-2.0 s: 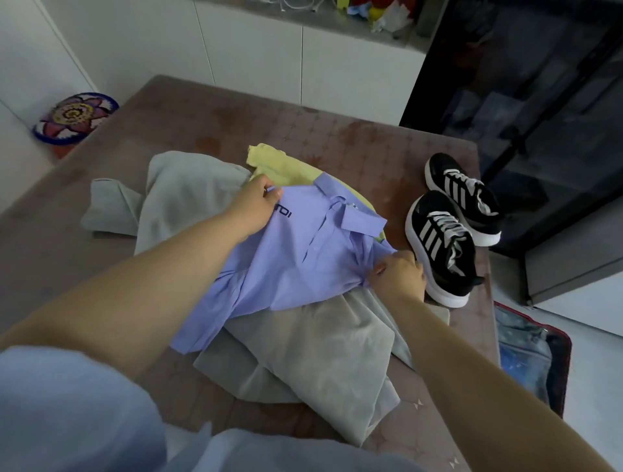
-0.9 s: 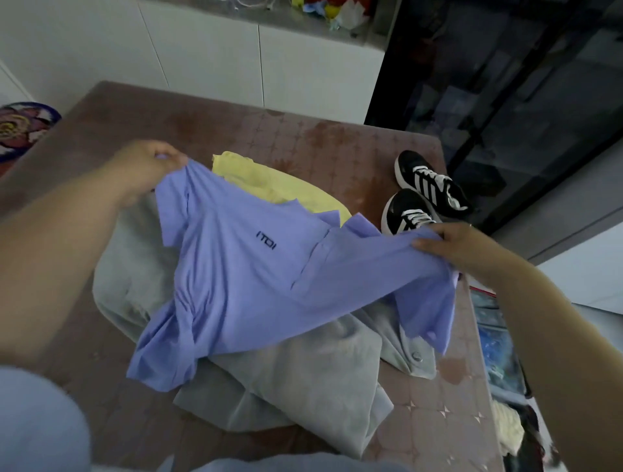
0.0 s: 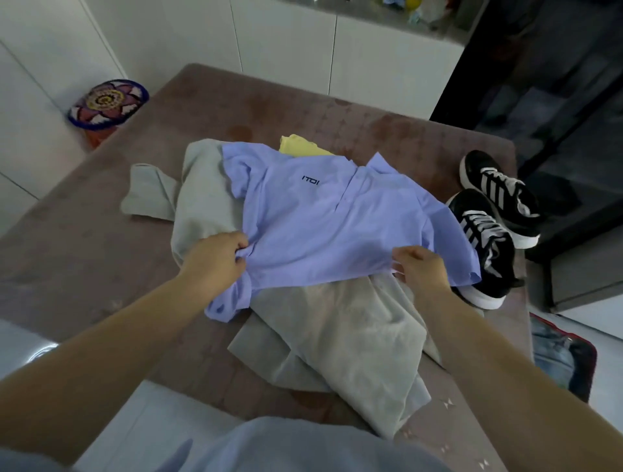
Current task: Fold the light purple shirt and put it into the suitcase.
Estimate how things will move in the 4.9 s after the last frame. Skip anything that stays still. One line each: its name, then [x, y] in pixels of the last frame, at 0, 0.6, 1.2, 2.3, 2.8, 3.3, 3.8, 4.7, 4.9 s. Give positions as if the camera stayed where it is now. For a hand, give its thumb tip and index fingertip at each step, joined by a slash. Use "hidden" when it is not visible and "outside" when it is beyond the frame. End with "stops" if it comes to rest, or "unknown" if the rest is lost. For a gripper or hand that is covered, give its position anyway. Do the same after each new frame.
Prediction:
light purple polo shirt: [331, 229] [318, 209] [334, 201] [344, 214] [339, 257] [345, 262] [339, 288] [352, 284] [355, 292]
left hand: [242, 255]/[242, 249] [248, 211]/[269, 197] [300, 214]/[301, 206] [276, 197]/[284, 196] [272, 287]/[270, 263] [238, 282]/[261, 262] [264, 292]/[261, 292] [343, 248]/[348, 221] [363, 268]/[367, 246]
right hand: [393, 252]/[392, 257] [393, 232]/[395, 234] [368, 238]/[366, 234] [447, 197]/[455, 194] [402, 332]/[419, 325] [470, 354]/[467, 342] [445, 293]/[448, 308] [568, 220]/[562, 209] [542, 266]/[537, 260]

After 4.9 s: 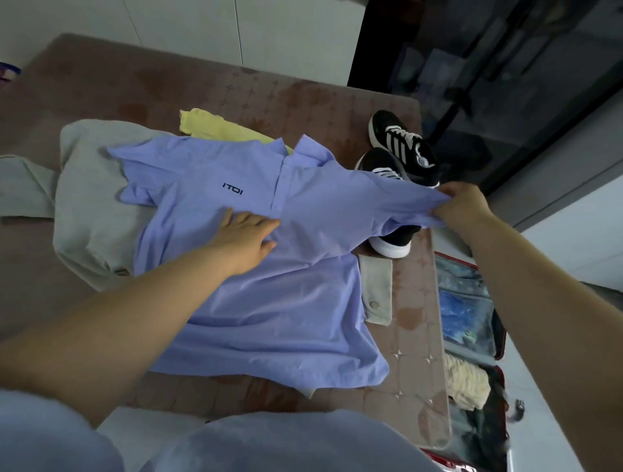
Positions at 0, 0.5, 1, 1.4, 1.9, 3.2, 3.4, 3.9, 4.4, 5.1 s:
light purple polo shirt: [273, 263] [271, 262] [260, 263] [275, 264] [269, 267] [263, 279] [259, 278] [267, 255] [263, 264] [233, 262]
left hand: [274, 237]/[278, 214] [269, 239]/[274, 212] [238, 224]/[240, 199] [304, 209]/[313, 189] [271, 209]/[274, 189] [261, 198]/[256, 193] [258, 206]/[251, 201] [246, 117]/[249, 115] [165, 161]/[150, 147] [142, 161]/[122, 126]
right hand: [435, 211]/[433, 206] [402, 151]/[397, 153] [316, 238]/[335, 212] [365, 241]/[352, 227] [332, 242]/[337, 249] [316, 201]/[324, 179] [325, 225]/[325, 214] [343, 133]/[345, 130] [270, 218]/[272, 187] [168, 206]/[162, 184]

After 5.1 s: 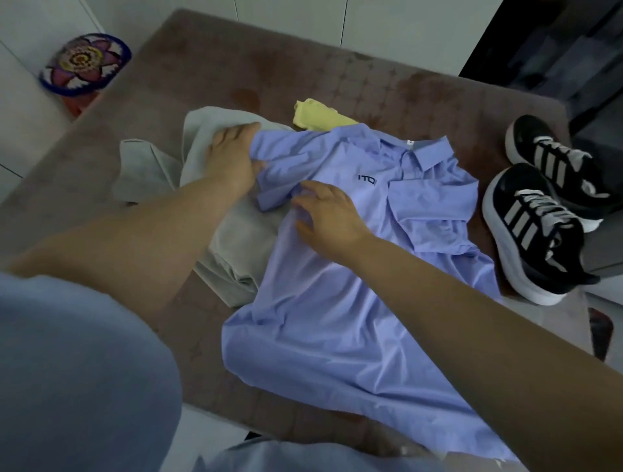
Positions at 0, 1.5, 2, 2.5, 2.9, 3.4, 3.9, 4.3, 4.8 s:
light purple polo shirt: [350, 282] [376, 275] [379, 275] [382, 276] [392, 269] [378, 328] [369, 327] [369, 330] [373, 314]
left hand: [265, 158]/[249, 119] [344, 128]/[316, 138] unknown
right hand: [298, 216]/[291, 189] [465, 174]/[480, 169] unknown

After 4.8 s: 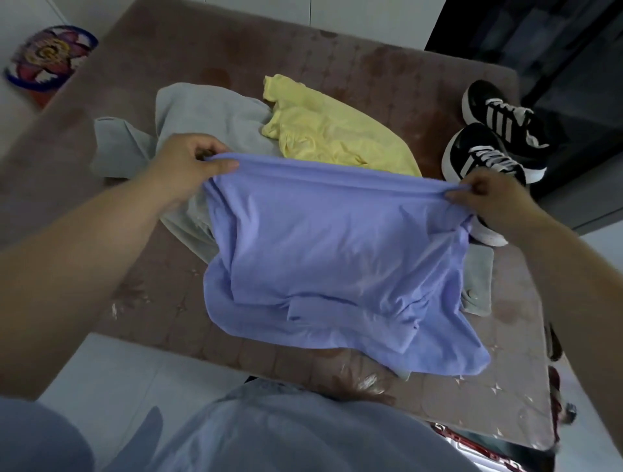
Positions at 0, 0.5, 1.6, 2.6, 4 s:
light purple polo shirt: [341, 258] [327, 240] [331, 247] [351, 239] [411, 249]
left hand: [237, 163]/[236, 162] [246, 189]/[230, 165] [234, 176]/[219, 150] [227, 140]/[255, 143] [364, 312]/[368, 308]
right hand: [444, 198]/[459, 197] [321, 258]/[333, 227] [268, 316]/[275, 307] [287, 274]/[292, 270] [432, 327]/[435, 284]

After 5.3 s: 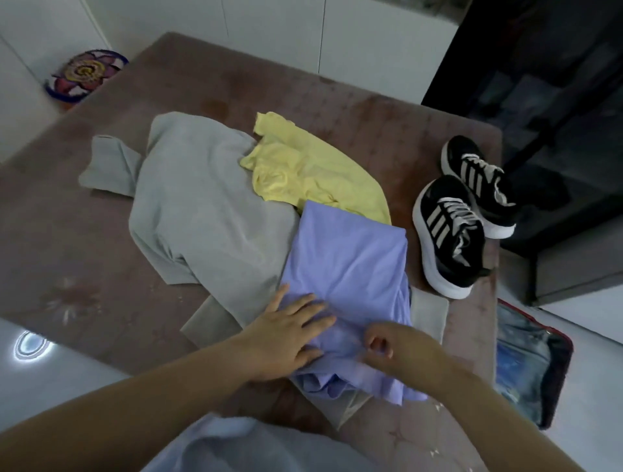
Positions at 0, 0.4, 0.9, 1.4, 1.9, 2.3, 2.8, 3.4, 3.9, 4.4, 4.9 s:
light purple polo shirt: [350, 292] [339, 310] [350, 270] [340, 320] [339, 315] [332, 315] [373, 365] outside outside [410, 434] [416, 432]
left hand: [316, 349]/[329, 315] [325, 224]/[318, 197] [336, 187]/[328, 177] [280, 357]/[302, 335] [329, 310]/[316, 281] [312, 309]/[291, 294] [405, 426]/[396, 392] outside outside/[460, 461] [405, 426]/[404, 411] [423, 442]/[420, 422]
right hand: [356, 357]/[361, 339] [367, 255]/[373, 222] [402, 220]/[406, 195] [374, 390]/[370, 345] [367, 335]/[391, 292] [363, 325]/[389, 309] [393, 401]/[391, 404] outside outside [439, 444]/[454, 431] [445, 463]/[444, 436]

